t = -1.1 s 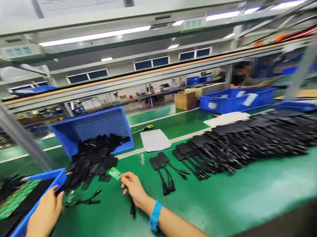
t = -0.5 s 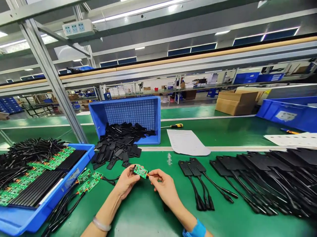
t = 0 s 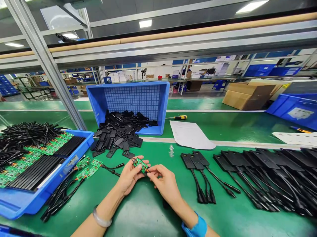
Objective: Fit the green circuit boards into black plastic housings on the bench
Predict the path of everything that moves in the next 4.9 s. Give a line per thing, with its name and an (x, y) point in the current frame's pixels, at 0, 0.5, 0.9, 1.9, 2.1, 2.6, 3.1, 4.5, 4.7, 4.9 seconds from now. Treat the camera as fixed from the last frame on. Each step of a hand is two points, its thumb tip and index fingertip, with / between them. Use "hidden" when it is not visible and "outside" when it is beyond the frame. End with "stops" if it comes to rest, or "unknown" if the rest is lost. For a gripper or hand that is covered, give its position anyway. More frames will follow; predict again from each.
green circuit board with black cables: (141, 165) (140, 168) (139, 168) (143, 170) (144, 171) (145, 172) (141, 168) (144, 166) hidden hidden
black plastic housing base: (139, 165) (138, 168) (138, 168) (142, 172) (143, 172) (144, 173) (141, 170) (143, 168) (145, 170) hidden
black plastic housing cover: hidden hidden hidden hidden hidden hidden (126, 155) (149, 171) stops
left hand: (143, 165)/(143, 158) (142, 162)/(140, 160) (141, 163)/(139, 160) (149, 169)/(148, 169) (151, 174)/(149, 177) (148, 177)/(151, 179) (147, 166)/(146, 166) (153, 182)/(150, 168) (154, 187)/(153, 170) (155, 181)/(155, 171)
right hand: (148, 173)/(147, 173) (144, 175)/(149, 175) (144, 176)/(146, 182) (148, 169)/(146, 173) (148, 171)/(144, 170) (148, 170)/(147, 173) (173, 152)/(172, 154) (152, 164)/(153, 162) stops

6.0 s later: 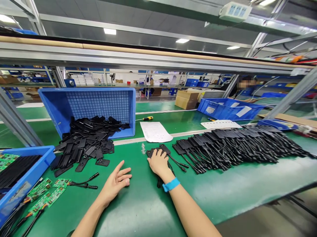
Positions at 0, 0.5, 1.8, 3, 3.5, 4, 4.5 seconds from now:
black plastic housing cover: (151, 154) (146, 162) (174, 141) hidden hidden hidden hidden
green circuit board with black cables: (62, 183) (62, 183) (62, 183) (114, 170) (117, 161) (116, 167) (115, 172)
black plastic housing base: hidden hidden hidden (104, 166) (109, 164) (111, 167) (112, 171)
left hand: (128, 178)/(123, 161) (127, 176)/(123, 161) (127, 177)/(126, 165) (102, 166)/(104, 162) (113, 168)/(112, 157) (114, 170)/(114, 158) (116, 166)/(116, 164)
right hand: (149, 159)/(156, 151) (144, 170)/(151, 154) (174, 145)/(174, 141) (117, 173)/(116, 176) (128, 166)/(122, 163) (126, 170)/(120, 168) (124, 177)/(118, 175)

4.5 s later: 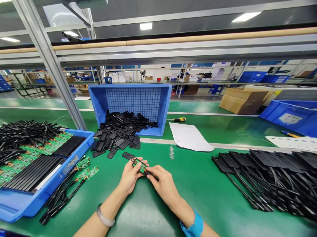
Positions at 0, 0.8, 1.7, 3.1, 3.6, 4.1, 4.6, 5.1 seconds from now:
green circuit board with black cables: (140, 167) (140, 166) (140, 165) (146, 173) (145, 171) (145, 169) (143, 166) hidden
black plastic housing base: (138, 165) (139, 166) (139, 164) (144, 173) (145, 172) (146, 171) (144, 167) hidden
black plastic housing cover: (128, 156) (128, 156) (128, 156) (128, 156) (128, 156) (125, 155) (155, 156) (147, 168)
left hand: (143, 162)/(142, 159) (141, 162)/(139, 159) (142, 161)/(138, 159) (148, 177)/(150, 178) (150, 171)/(148, 173) (149, 168)/(155, 173) (152, 175)/(150, 164) (155, 178)/(153, 168)
right hand: (149, 175)/(144, 171) (145, 172)/(148, 177) (147, 169)/(150, 176) (149, 169)/(149, 173) (175, 152)/(173, 154) (127, 160)/(126, 156) (157, 153)/(156, 146) (151, 164)/(151, 159)

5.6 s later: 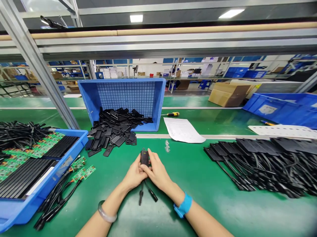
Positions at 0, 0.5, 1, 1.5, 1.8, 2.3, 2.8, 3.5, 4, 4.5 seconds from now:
black plastic housing cover: (145, 159) (153, 153) (157, 153) stops
green circuit board with black cables: (89, 171) (108, 168) (128, 165) (138, 155) (142, 153) (137, 159) (137, 160) (136, 163) stops
black plastic housing base: hidden hidden hidden (124, 145) (122, 148) (133, 159) (134, 160) stops
left hand: (153, 173)/(148, 153) (97, 167)/(99, 162) (119, 173)/(123, 165) (125, 148)/(124, 147) (124, 145)/(122, 142) (137, 160)/(136, 149) (138, 160)/(137, 153) (138, 158)/(137, 156) stops
right hand: (144, 162)/(144, 151) (153, 162)/(149, 154) (137, 175)/(132, 169) (145, 163)/(142, 164) (147, 162)/(143, 157) (148, 166)/(142, 161) (148, 166)/(140, 163) (145, 170)/(141, 167) (142, 169)/(144, 175) (142, 167)/(146, 175)

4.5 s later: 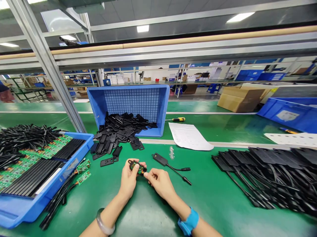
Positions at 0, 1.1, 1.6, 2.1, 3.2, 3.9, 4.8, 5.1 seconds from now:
green circuit board with black cables: (139, 169) (144, 172) (144, 172) (143, 172) (134, 161) (141, 167) hidden hidden
black plastic housing base: (137, 167) (142, 173) (142, 173) (142, 173) (134, 163) (140, 169) hidden hidden
black plastic housing cover: hidden hidden hidden (138, 145) (131, 147) (144, 169) (146, 165) (153, 165)
left hand: (140, 163)/(138, 162) (148, 175)/(149, 178) (148, 175)/(149, 178) (147, 176)/(148, 178) (142, 165)/(139, 159) (151, 181)/(148, 167) (152, 181)/(151, 163) (148, 180)/(151, 161)
right hand: (144, 173)/(148, 182) (148, 171)/(145, 173) (148, 172)/(145, 174) (148, 170)/(147, 173) (133, 152)/(130, 146) (149, 162)/(149, 159) (145, 170)/(147, 156) (157, 173)/(155, 159)

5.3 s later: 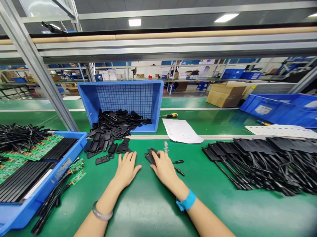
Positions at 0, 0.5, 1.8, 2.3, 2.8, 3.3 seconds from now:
green circuit board with black cables: hidden (75, 179) (133, 162) (136, 159) (134, 160) (132, 164)
black plastic housing base: hidden hidden hidden (129, 157) (131, 159) (131, 163)
left hand: (139, 165)/(138, 153) (105, 168)/(104, 163) (112, 151)/(111, 150) (135, 164)/(133, 150) (137, 165)/(136, 152) (136, 158)/(134, 156)
right hand: (154, 164)/(151, 153) (151, 162)/(151, 153) (138, 168)/(135, 164) (147, 164)/(141, 159) (144, 167)/(137, 162) (140, 171)/(141, 174)

